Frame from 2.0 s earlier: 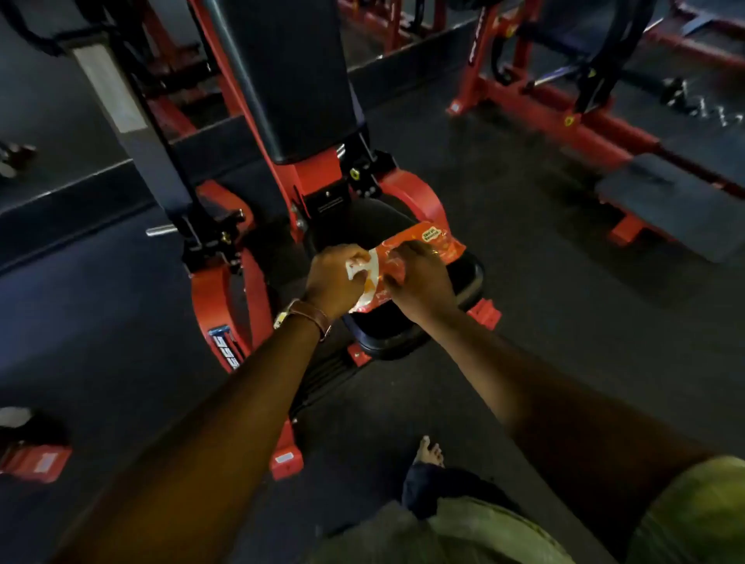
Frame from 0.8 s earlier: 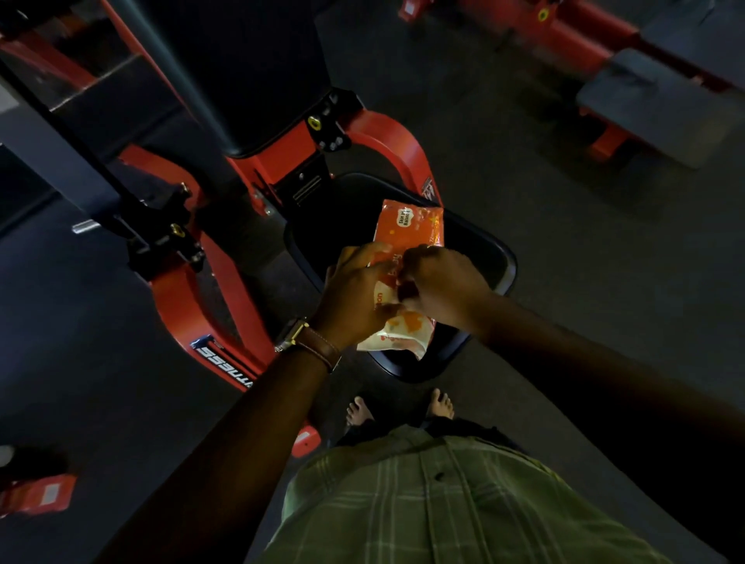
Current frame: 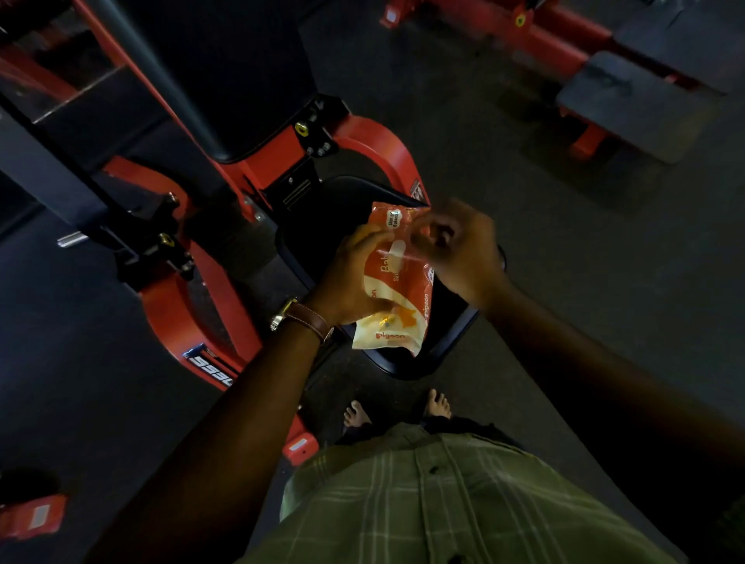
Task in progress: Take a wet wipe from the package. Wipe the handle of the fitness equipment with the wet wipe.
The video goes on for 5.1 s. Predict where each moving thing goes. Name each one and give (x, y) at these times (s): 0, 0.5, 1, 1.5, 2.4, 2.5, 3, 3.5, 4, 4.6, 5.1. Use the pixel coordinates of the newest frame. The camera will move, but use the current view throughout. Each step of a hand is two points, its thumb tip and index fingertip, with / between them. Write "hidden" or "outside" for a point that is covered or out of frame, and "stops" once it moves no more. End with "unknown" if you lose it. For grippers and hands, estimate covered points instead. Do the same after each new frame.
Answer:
white wet wipe: hidden hidden hidden hidden (382, 230) (384, 224) (400, 216) (356, 249) (167, 420) outside outside
left hand: (399, 308)/(390, 238) (401, 308)/(384, 233) (401, 307)/(370, 229) (400, 308)/(370, 231) (399, 305)/(380, 246) (400, 306)/(395, 257) (398, 297)/(385, 257) (332, 277)/(328, 261) (141, 401)/(114, 366) outside outside
right hand: (404, 238)/(408, 231) (385, 279)/(381, 261) (394, 267)/(383, 252) (401, 266)/(386, 254) (421, 182)/(412, 194) (422, 177)/(402, 190) (444, 168)/(418, 174) (376, 216)/(363, 219) (150, 401)/(127, 370) outside outside

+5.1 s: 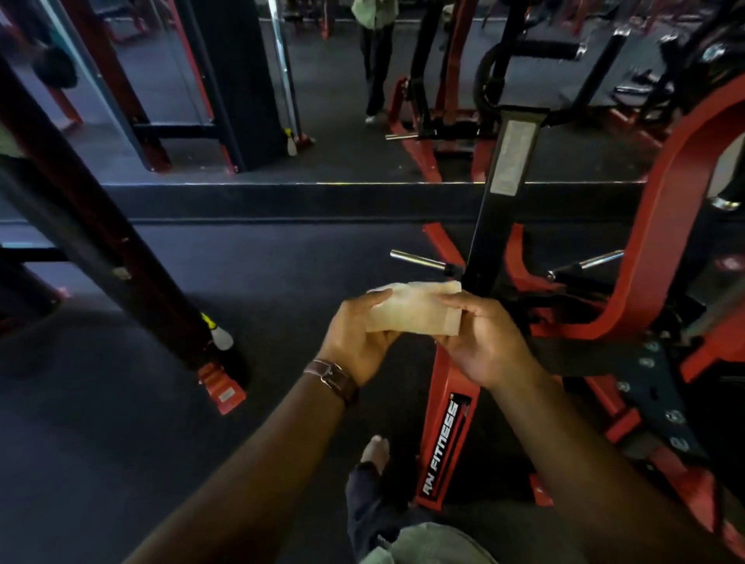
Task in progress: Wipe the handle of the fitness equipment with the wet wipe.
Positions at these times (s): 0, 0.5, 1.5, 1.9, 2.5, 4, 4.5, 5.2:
white wet wipe: (414, 308) (414, 204) (462, 105) (490, 110) (484, 108) (470, 97) (474, 98) (480, 120)
left hand: (388, 290)/(400, 288) (402, 202)/(398, 172) (459, 87)/(465, 108) (465, 107)/(476, 125) (478, 99)/(488, 114) (480, 109)/(481, 104) (478, 109)/(484, 105) (479, 108)/(487, 110)
right hand: (435, 288)/(423, 287) (437, 216)/(432, 187) (455, 103)/(468, 98) (493, 110)/(498, 103) (474, 114)/(486, 107) (487, 88)/(475, 92) (489, 86)/(480, 95) (493, 108)/(491, 111)

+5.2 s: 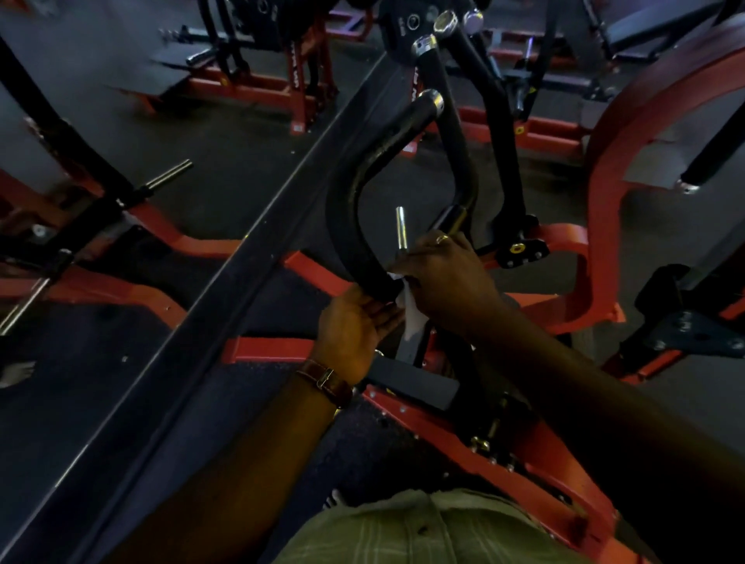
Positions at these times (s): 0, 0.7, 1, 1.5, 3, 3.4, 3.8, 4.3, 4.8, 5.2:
white wet wipe: (410, 305) (411, 286) (417, 303) (381, 300) (388, 282) (359, 292) (340, 284) (376, 278) (344, 275) (333, 270)
left hand: (373, 286)/(393, 280) (348, 284)/(382, 273) (344, 288)/(379, 276) (340, 295)/(371, 275) (348, 294)/(363, 281) (346, 287)/(362, 280) (331, 278)/(356, 276) (325, 261)/(351, 254) (338, 264)/(366, 265) (329, 250)/(361, 252)
right hand: (411, 273)/(400, 275) (377, 258)/(364, 256) (406, 280)/(395, 281) (390, 301)/(372, 283) (383, 271)/(384, 267) (372, 261)/(371, 276) (358, 262)/(342, 275) (389, 269)/(382, 251) (356, 273)/(339, 267) (337, 288)/(343, 272)

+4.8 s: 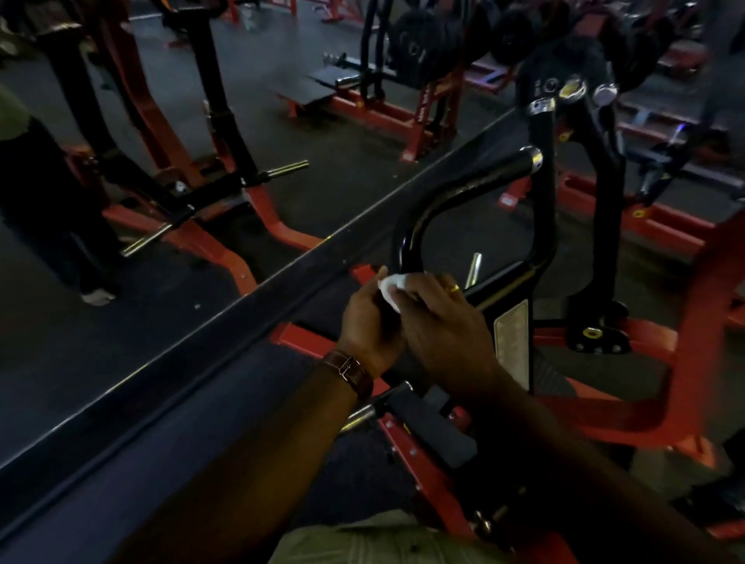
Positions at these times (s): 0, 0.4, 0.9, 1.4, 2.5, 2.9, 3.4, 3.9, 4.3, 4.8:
white wet wipe: (392, 287) (384, 279) (386, 274) (405, 250) (436, 223) (414, 190) (412, 191) (464, 170) (466, 211) (421, 185)
left hand: (392, 278)/(417, 287) (388, 262)/(417, 274) (391, 257)/(418, 273) (395, 253)/(415, 253) (395, 246)/(423, 230) (395, 222)/(418, 225) (395, 222)/(426, 234) (391, 230)/(421, 237) (394, 234)/(425, 236) (404, 225)/(424, 234)
right hand: (403, 289)/(391, 280) (382, 296)/(392, 284) (385, 296)/(388, 280) (418, 247)/(427, 233) (442, 228)/(434, 232) (438, 183)/(435, 179) (435, 177)/(432, 176) (483, 180)/(483, 157) (468, 213)/(473, 208) (420, 234)/(421, 217)

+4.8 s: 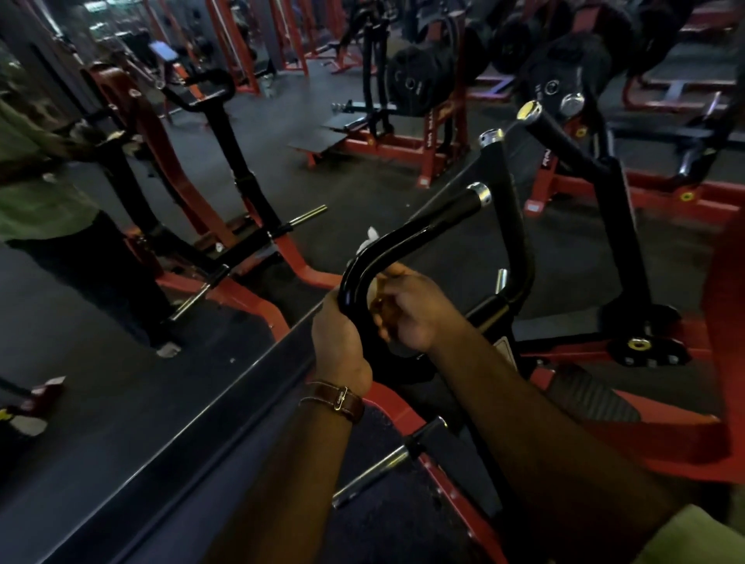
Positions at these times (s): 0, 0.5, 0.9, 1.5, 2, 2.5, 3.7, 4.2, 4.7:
white wet wipe: (369, 241) (405, 273) (417, 223) (360, 246) (385, 226) (461, 195) (471, 214) (437, 202) (402, 216)
left hand: (354, 284)/(370, 292) (348, 283)/(378, 294) (367, 246)/(381, 270) (365, 246)/(377, 273) (357, 244)/(376, 285) (362, 243)/(378, 287) (388, 264)/(382, 243) (392, 262)/(381, 247) (382, 256)/(369, 250)
right hand: (378, 286)/(373, 272) (394, 272)/(388, 264) (427, 239)/(422, 227) (379, 264)/(366, 249) (410, 230)/(401, 228) (473, 203)/(459, 186) (453, 218)/(455, 206) (424, 229)/(422, 211) (414, 225)/(403, 215)

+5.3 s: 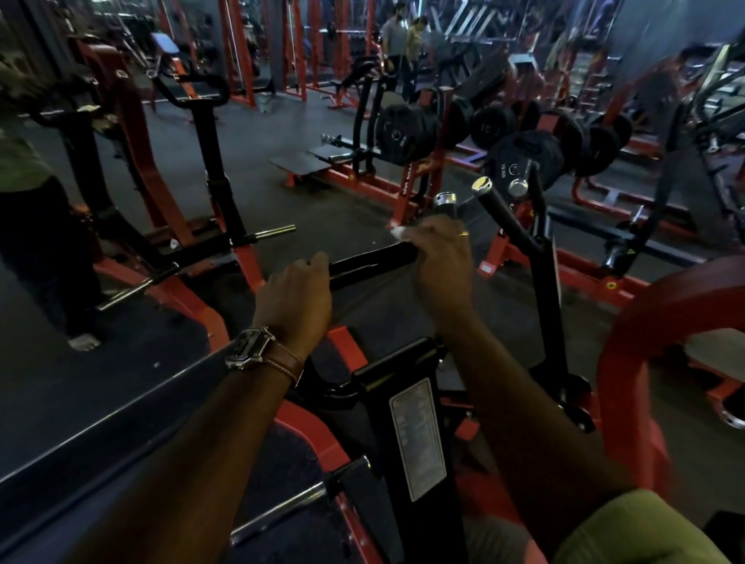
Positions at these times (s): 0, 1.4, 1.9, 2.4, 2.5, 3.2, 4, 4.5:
white wet wipe: (399, 233) (374, 291) (354, 312) (405, 256) (373, 276) (356, 305) (448, 319) (439, 332)
left hand: (315, 276)/(321, 266) (319, 292)/(326, 270) (330, 295)/(327, 273) (320, 310)/(324, 264) (324, 306)/(324, 267) (322, 294)/(327, 259) (438, 344)/(429, 346) (440, 370)/(430, 364)
right hand: (411, 236)/(402, 229) (373, 283)/(367, 284) (358, 289)/(356, 284) (399, 254)/(393, 256) (362, 273)/(358, 268) (356, 300)/(356, 298) (449, 324)/(450, 317) (451, 344)/(444, 335)

